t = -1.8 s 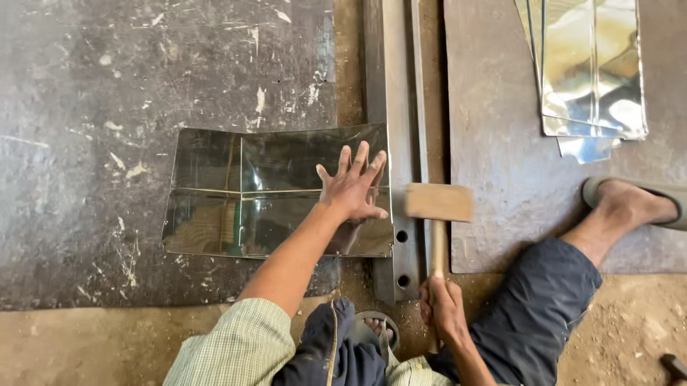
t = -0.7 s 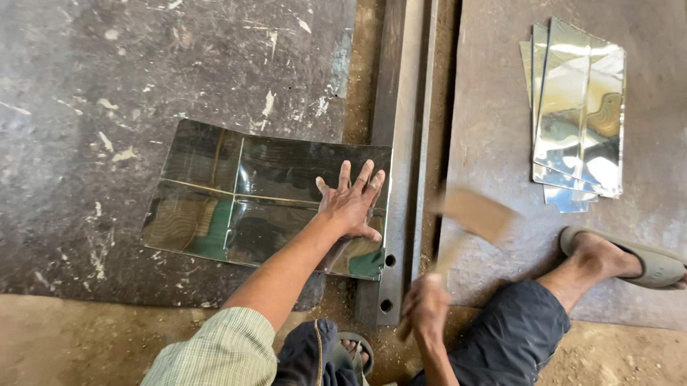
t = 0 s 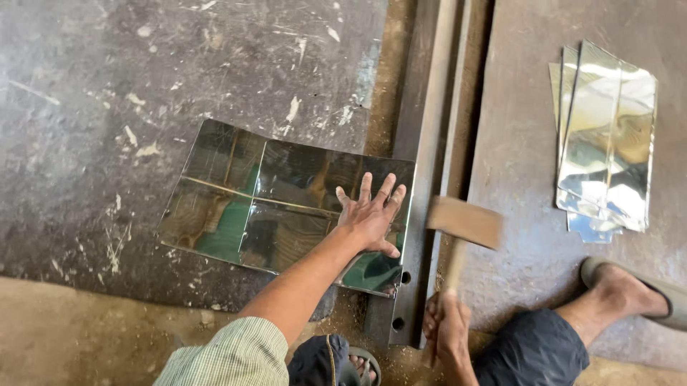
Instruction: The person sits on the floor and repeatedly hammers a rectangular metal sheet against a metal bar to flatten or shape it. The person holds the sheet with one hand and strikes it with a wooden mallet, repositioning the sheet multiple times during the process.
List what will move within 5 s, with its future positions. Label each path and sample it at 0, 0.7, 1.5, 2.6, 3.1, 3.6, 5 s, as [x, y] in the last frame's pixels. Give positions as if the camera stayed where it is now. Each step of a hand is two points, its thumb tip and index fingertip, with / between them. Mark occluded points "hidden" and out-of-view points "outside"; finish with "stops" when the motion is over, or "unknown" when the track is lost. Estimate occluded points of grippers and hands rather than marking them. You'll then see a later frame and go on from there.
wooden mallet: [463, 235] [462, 210] [488, 199] [437, 193] [433, 238] [459, 292] [443, 273]
left hand: [390, 262]/[400, 188] [394, 258]/[402, 182] [394, 258]/[395, 179] [383, 264]/[395, 186] [384, 262]/[396, 183] [386, 261]/[398, 184] [379, 266]/[409, 223]
right hand: [447, 288]/[431, 306] [454, 265]/[443, 282] [455, 256]/[441, 282] [432, 274]/[430, 291] [431, 305]/[427, 322] [431, 341]/[425, 346] [426, 334]/[409, 350]

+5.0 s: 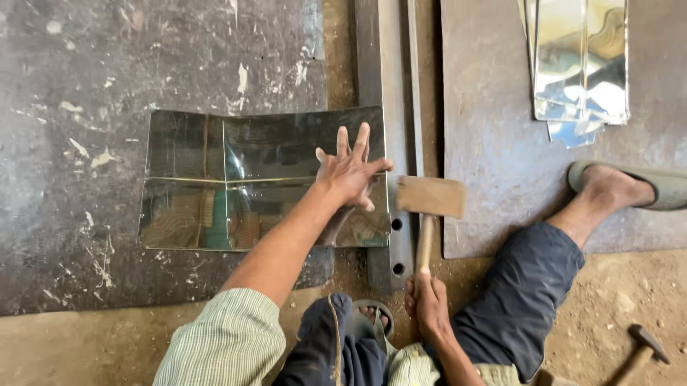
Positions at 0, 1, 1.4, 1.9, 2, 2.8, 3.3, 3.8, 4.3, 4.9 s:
wooden mallet: [430, 209] [434, 211] [421, 208] [477, 189] [436, 185] [425, 158] [447, 141] [491, 125] [452, 146] [482, 203]
left hand: [365, 216]/[386, 168] [370, 211]/[391, 161] [367, 218]/[392, 155] [368, 214]/[376, 133] [365, 216]/[374, 136] [366, 215]/[374, 133] [368, 212]/[376, 130] [372, 207]/[377, 126] [368, 211]/[375, 131] [302, 220]/[313, 225]
right hand: [424, 270]/[411, 288] [425, 270]/[417, 289] [422, 270]/[414, 292] [449, 250]/[433, 266] [434, 248]/[426, 266] [435, 219]/[427, 237] [443, 202]/[434, 217] [456, 182]/[438, 207] [455, 201]/[438, 215] [376, 180]/[395, 197]

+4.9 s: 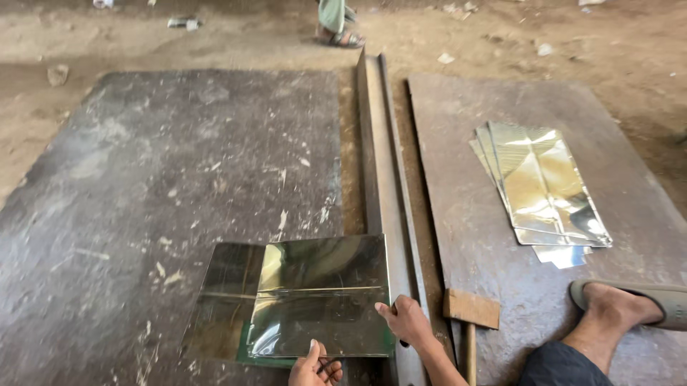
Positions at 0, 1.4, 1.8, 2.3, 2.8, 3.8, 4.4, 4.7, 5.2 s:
wooden mallet: [471, 317] [471, 317] [471, 317] hidden hidden [450, 382] [454, 365] [485, 365] [428, 345]
shiny ridged rectangular metal sheet: [321, 294] [341, 276] [334, 278] [328, 272] [327, 284] [340, 282] [341, 277] [342, 278] [343, 282]
left hand: [315, 336]/[325, 343] [348, 310]/[343, 279] [379, 320]/[395, 281] [375, 306]/[394, 275] [396, 274]/[370, 237] [375, 327]/[394, 281] stops
right hand: [377, 297]/[395, 314] [391, 292]/[397, 313] [384, 293]/[388, 311] unknown

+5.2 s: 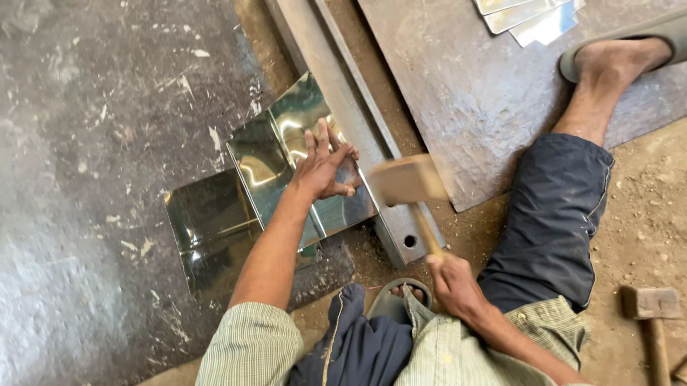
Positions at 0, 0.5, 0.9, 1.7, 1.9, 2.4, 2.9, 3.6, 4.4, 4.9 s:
wooden mallet: [409, 192] [463, 180] [416, 193] [373, 112] [360, 87] [312, 64] [358, 80] [345, 74] [414, 19] [397, 8]
right hand: [441, 255]/[441, 273] [449, 251]/[447, 275] [442, 256]/[446, 280] [392, 162]/[402, 189] [379, 134]/[391, 162] [355, 122]/[370, 141] [374, 148]/[386, 162] [372, 134]/[382, 160] [386, 107]/[384, 126] [376, 107]/[381, 134]

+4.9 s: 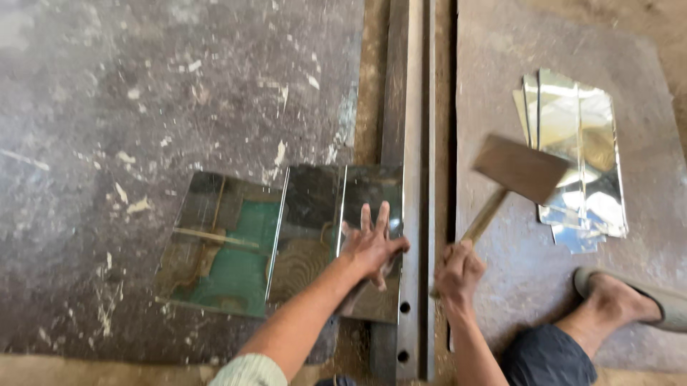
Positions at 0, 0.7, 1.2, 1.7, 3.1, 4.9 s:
wooden mallet: [513, 180] [448, 280] [454, 232] [449, 283] [434, 256] [446, 291]
left hand: [379, 293]/[406, 243] [411, 253]/[401, 217] [387, 226]/[386, 201] [386, 229]/[384, 205] [382, 225]/[382, 204] [405, 224]/[394, 188]
right hand: [451, 236]/[439, 258] [435, 338]/[432, 358] [442, 308]/[431, 328] [440, 349]/[432, 370] [438, 327]/[427, 347] [437, 317]/[425, 337]

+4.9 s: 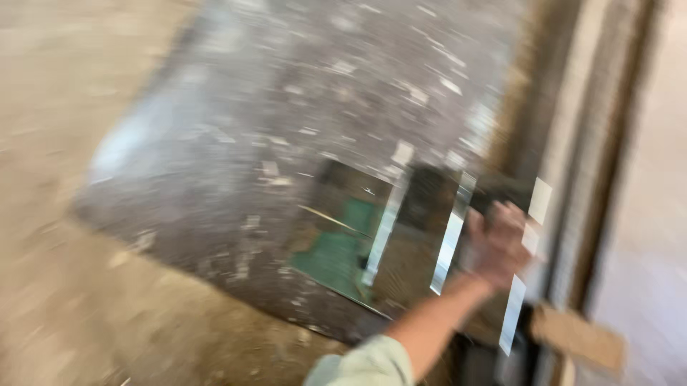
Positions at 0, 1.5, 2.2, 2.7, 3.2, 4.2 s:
wooden mallet: [577, 342] outside [602, 316] [593, 280] outside [591, 225]
left hand: [536, 249]/[530, 206] [528, 244]/[538, 220] [524, 244]/[533, 219] [524, 242]/[533, 218] [525, 240]/[532, 217] [536, 247]/[531, 215]
right hand: [559, 369]/[537, 385] outside outside [586, 352]/[570, 376] [614, 321]/[585, 335] [583, 288]/[574, 317]

